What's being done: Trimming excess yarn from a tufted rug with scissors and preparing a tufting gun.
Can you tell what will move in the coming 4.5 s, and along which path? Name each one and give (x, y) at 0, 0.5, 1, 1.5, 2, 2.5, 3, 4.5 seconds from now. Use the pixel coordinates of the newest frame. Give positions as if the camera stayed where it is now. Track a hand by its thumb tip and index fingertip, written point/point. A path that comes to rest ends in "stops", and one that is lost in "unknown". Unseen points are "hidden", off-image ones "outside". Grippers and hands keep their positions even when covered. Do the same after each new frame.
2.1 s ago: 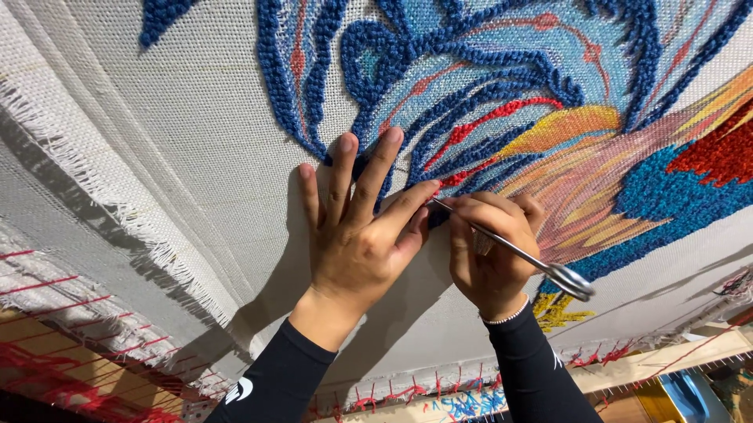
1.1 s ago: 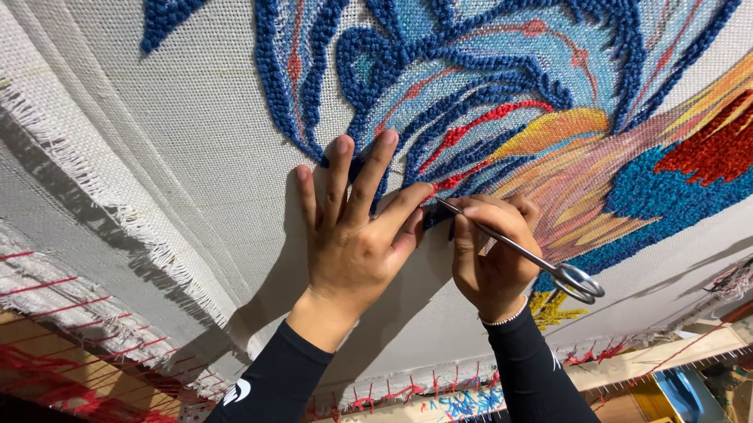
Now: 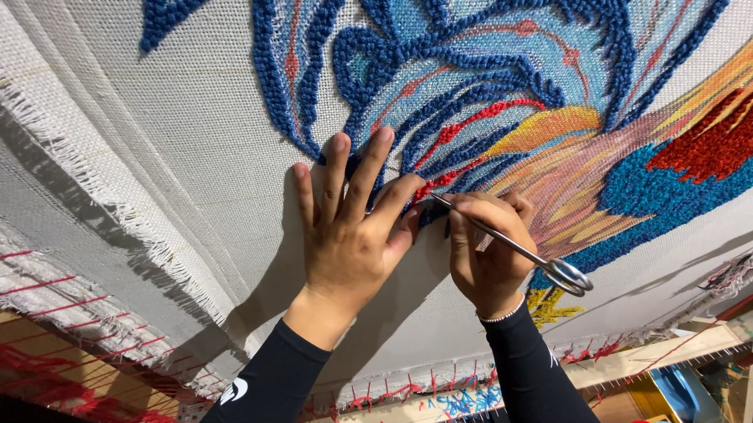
small silver scissors: (513, 244) (499, 254) (516, 242) (516, 243) (504, 249) (525, 248) (526, 248) (516, 251)
left hand: (412, 212)/(418, 182) (400, 215)/(419, 185) (419, 213)/(422, 186) (417, 220)/(423, 190) (416, 224)/(429, 192) (423, 225)/(433, 191) (425, 223)/(433, 193) (418, 231)/(435, 187)
right hand: (451, 209)/(463, 202) (444, 203)/(452, 202) (455, 209)/(464, 201) (451, 210)/(459, 204) (454, 207)/(462, 204) (466, 213)/(477, 203) (467, 212)/(478, 204) (461, 210)/(469, 201)

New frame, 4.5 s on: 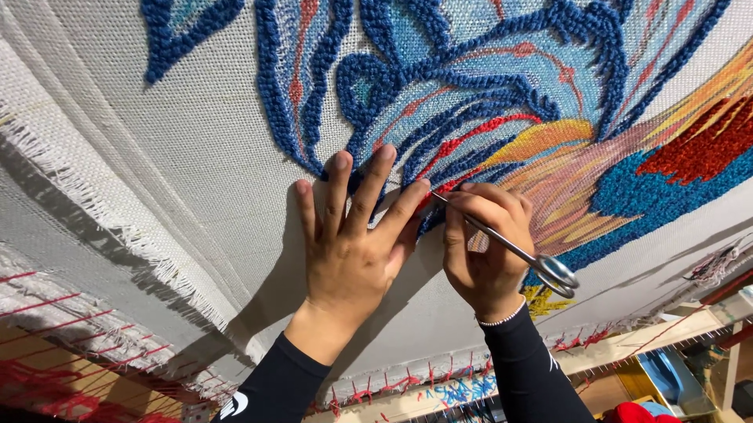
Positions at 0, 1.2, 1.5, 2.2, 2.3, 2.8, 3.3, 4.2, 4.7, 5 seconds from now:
small silver scissors: (507, 244) (512, 243) (502, 241) (534, 258) (532, 257) (500, 253) (507, 247) (511, 246) (514, 246) (519, 247)
right hand: (452, 206)/(459, 196) (454, 211)/(464, 199) (445, 207)/(454, 197) (475, 221)/(485, 207) (473, 217)/(483, 204) (450, 207)/(453, 198) (455, 207)/(462, 197) (459, 208)/(466, 198) (461, 206)/(469, 195) (466, 209)/(472, 197)

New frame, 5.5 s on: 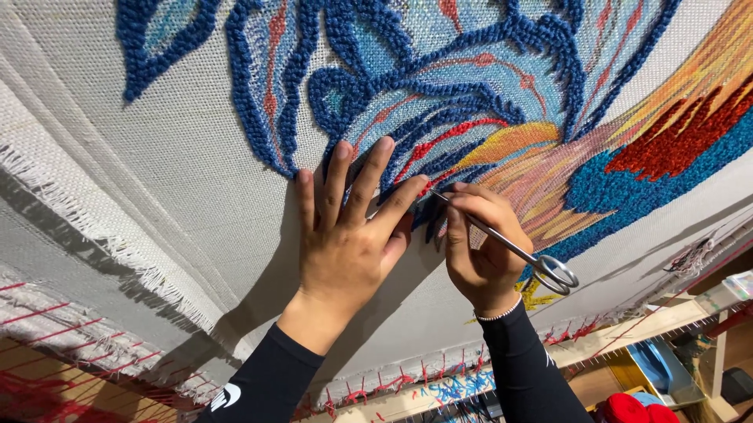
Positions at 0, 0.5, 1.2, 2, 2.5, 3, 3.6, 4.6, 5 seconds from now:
small silver scissors: (505, 241) (505, 241) (488, 241) (499, 237) (492, 240) (493, 239) (506, 239) (513, 241) (501, 239)
right hand: (454, 207)/(459, 196) (452, 206)/(459, 194) (436, 203)/(441, 194) (451, 204)/(456, 193) (442, 204)/(445, 192) (439, 202)/(444, 191) (450, 204)/(455, 191) (458, 208)/(465, 196) (445, 207)/(451, 195)

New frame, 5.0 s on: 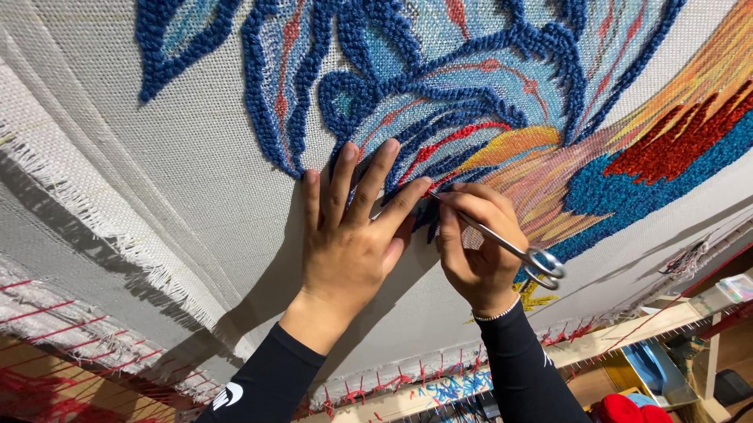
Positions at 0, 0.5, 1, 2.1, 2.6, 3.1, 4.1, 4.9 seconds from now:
small silver scissors: (499, 240) (497, 238) (502, 242) (504, 248) (509, 250) (498, 249) (484, 243) (490, 241)
left hand: (404, 233)/(428, 183) (407, 227)/(428, 183) (411, 223)/(428, 184) (414, 229)/(434, 185) (412, 227)/(433, 185) (401, 230)/(422, 184) (393, 234)/(413, 186) (391, 231)/(410, 190)

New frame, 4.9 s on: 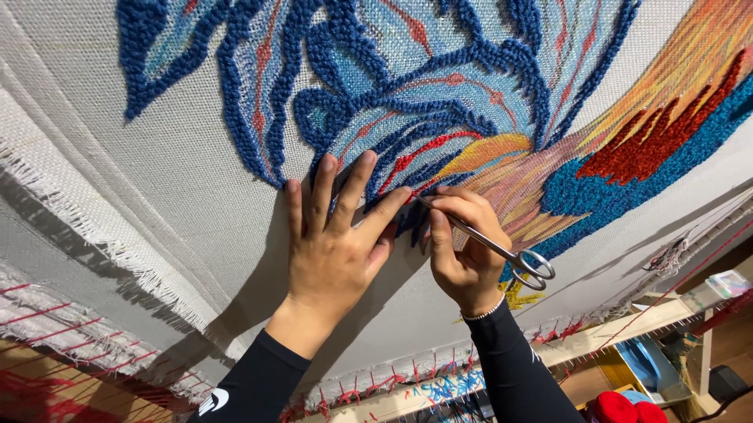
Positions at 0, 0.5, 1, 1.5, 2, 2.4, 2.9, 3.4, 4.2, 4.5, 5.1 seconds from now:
small silver scissors: (486, 242) (484, 239) (484, 239) (483, 239) (470, 247) (477, 237) (478, 239) (482, 238) (487, 242) (510, 248) (543, 264)
left hand: (389, 231)/(408, 191) (386, 232)/(404, 189) (386, 233)/(406, 188) (388, 231)/(407, 189) (381, 238)/(406, 189) (386, 239)/(404, 191) (389, 236)/(407, 191) (389, 236)/(408, 193) (389, 238)/(409, 193) (393, 235)/(410, 196) (412, 218)/(392, 165)
right hand: (435, 211)/(440, 199) (434, 209)/(438, 197) (434, 210)/(439, 198) (435, 209)/(439, 197) (424, 208)/(429, 198) (427, 206)/(431, 196) (430, 205)/(435, 195) (435, 206)/(438, 195) (437, 212)/(441, 201) (451, 219)/(453, 210) (491, 242)/(489, 227)

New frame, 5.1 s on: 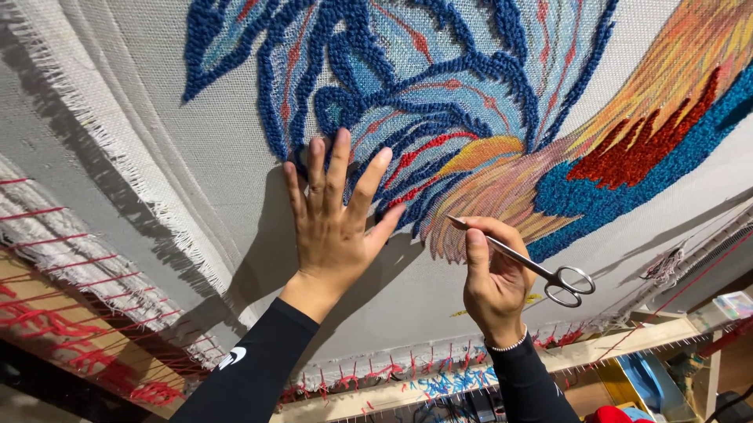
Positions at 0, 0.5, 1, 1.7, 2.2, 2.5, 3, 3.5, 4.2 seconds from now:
small silver scissors: (520, 260) (538, 261) (616, 313) (687, 316) (730, 286) (727, 276) outside outside (627, 299)
left hand: (403, 207)/(383, 155) (401, 205)/(368, 142) (431, 186)/(371, 112) (456, 184)/(380, 100) (443, 241)/(360, 190) (452, 280)/(404, 229) (502, 255)/(470, 191) (504, 260)/(479, 196) (429, 333)/(434, 313)
right hand: (474, 236)/(473, 222) (517, 253)/(493, 267) (600, 319)/(582, 332) (686, 344)/(673, 337) (726, 317)/(706, 308) (727, 308)/(703, 298) outside/(730, 301) outside/(728, 293) (614, 306)/(590, 304)

